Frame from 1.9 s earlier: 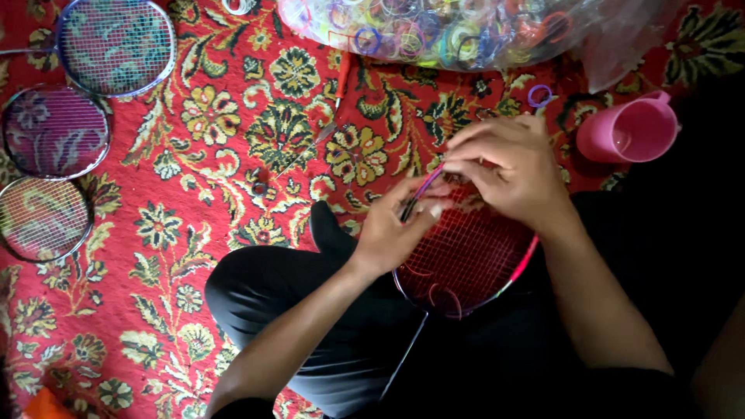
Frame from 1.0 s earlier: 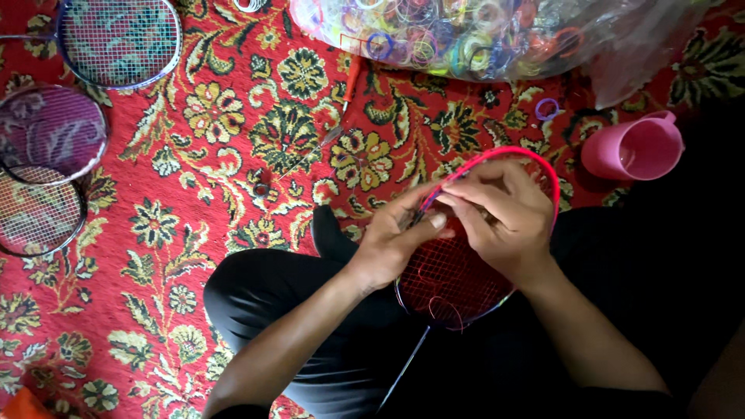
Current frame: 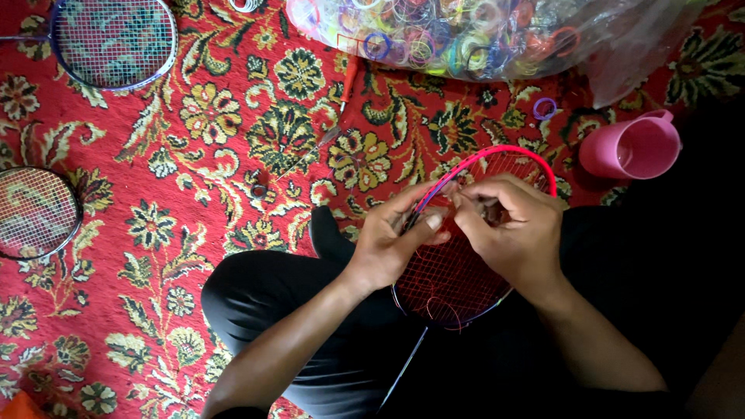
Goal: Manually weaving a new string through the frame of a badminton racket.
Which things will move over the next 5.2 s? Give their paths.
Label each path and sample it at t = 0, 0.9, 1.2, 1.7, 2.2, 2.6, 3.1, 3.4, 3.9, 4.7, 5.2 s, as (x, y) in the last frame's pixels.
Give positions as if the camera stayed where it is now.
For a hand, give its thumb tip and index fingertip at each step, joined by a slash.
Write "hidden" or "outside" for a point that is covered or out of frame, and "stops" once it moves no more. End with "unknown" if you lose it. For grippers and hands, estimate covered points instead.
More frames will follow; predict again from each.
pink and purple badminton racket: (468, 241) (464, 249) (435, 220) (473, 216) (473, 233) (541, 225) (538, 239) (506, 209) (511, 217) (500, 213) (509, 215)
thin red racket string: (455, 198) (469, 185) (462, 181) (575, 223) (648, 243) (743, 269) (698, 279) outside (653, 238) (625, 240) (605, 260)
left hand: (439, 217)/(443, 180) (458, 223)/(470, 188) (416, 114)/(441, 97) (497, 113)/(474, 111) (518, 118)/(474, 137) (619, 109)/(569, 101) (600, 128)/(581, 80) (557, 88)/(524, 88) (553, 98)/(513, 102) (544, 108)/(500, 111) (544, 111)/(514, 115)
right hand: (449, 193)/(461, 191) (473, 189)/(473, 171) (475, 186)/(470, 179) (641, 199)/(628, 197) outside outside (730, 250)/(730, 337) outside (657, 254)/(660, 234) (653, 238)/(639, 208) (621, 252)/(650, 283)

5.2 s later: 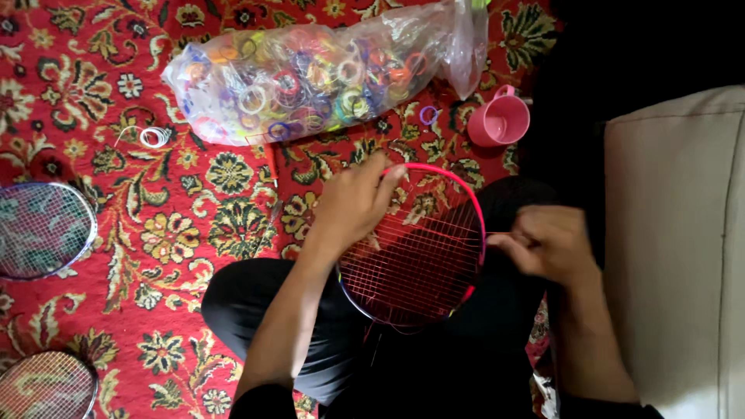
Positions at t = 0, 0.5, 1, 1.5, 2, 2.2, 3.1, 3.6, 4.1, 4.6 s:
pink and purple badminton racket: (411, 246) (423, 252) (421, 249) (418, 248) (420, 252) (428, 255) (406, 248) (410, 250) (403, 246) (408, 252)
thin red racket string: (489, 240) (553, 217) (552, 213) (443, 224) (450, 207) (442, 208) (420, 203) (542, 162) (523, 193) (500, 230)
left hand: (398, 174)/(385, 177) (418, 222)/(388, 190) (414, 206)/(398, 185) (430, 224)/(438, 188) (435, 224)/(440, 201) (440, 227)/(442, 218) (415, 213)/(426, 187) (398, 193)/(406, 194) (404, 209)/(398, 152) (400, 199)/(402, 161)
right hand: (494, 231)/(520, 243) (603, 191)/(643, 240) (607, 193)/(612, 202) (456, 243)/(463, 243) (453, 219)/(465, 223) (448, 222)/(456, 225) (439, 217)/(425, 201) (713, 157)/(696, 141) unknown

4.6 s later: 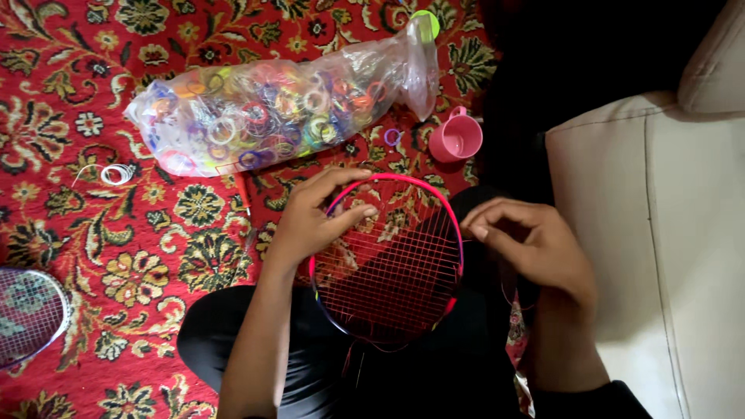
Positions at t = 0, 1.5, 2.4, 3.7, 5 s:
pink and purple badminton racket: (387, 258) (398, 260) (419, 265) (422, 269) (422, 277)
thin red racket string: (468, 230) (457, 231) (455, 223) (436, 219) (425, 223)
left hand: (375, 209)/(373, 174) (388, 214)/(383, 188) (415, 245)/(412, 191) (416, 248)/(421, 200) (420, 224)/(422, 217)
right hand: (474, 232)/(468, 234) (453, 237)/(455, 212) (457, 228)/(461, 177) (443, 223)/(439, 182) (427, 223)/(422, 188)

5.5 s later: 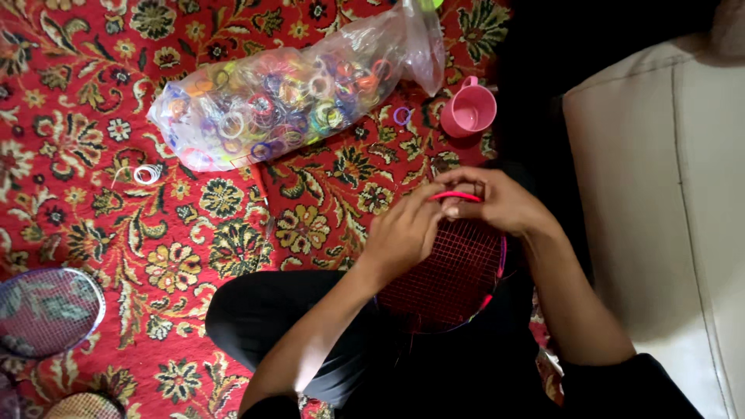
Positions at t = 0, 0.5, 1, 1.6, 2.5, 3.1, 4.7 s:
pink and purple badminton racket: (440, 264) (447, 280) (453, 288) (451, 289) (466, 263) (479, 272) (408, 250)
thin red racket string: (443, 212) (445, 228) (442, 238) (433, 241) (493, 239) (473, 254) (523, 221)
left hand: (441, 213)/(439, 209) (437, 245)/(452, 221) (442, 242)/(441, 239) (438, 251)/(446, 241) (437, 244)/(437, 209) (446, 256)/(448, 227) (399, 174)/(373, 183)
right hand: (447, 214)/(435, 179) (444, 233)/(435, 199) (448, 242)/(433, 203) (434, 240)/(426, 208) (497, 260)/(495, 253) (479, 236)/(485, 244) outside

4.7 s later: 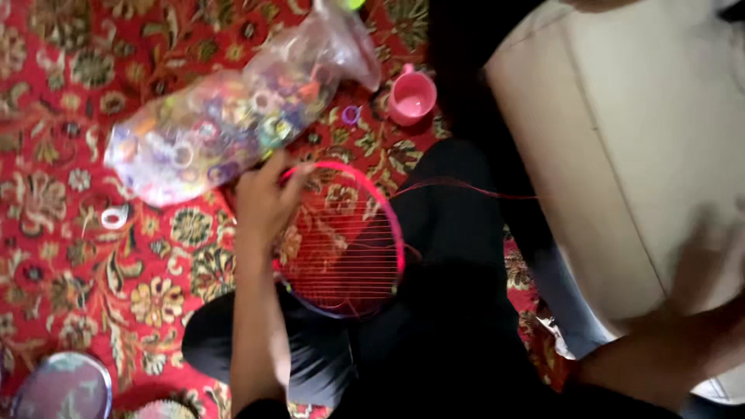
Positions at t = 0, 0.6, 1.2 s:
thin red racket string: (466, 187) (456, 210) (422, 221)
left hand: (309, 167)/(288, 182) (329, 184)/(303, 195) (344, 187)/(322, 193)
right hand: (714, 230)/(720, 202) (491, 191)/(491, 188) (432, 209)/(424, 206)

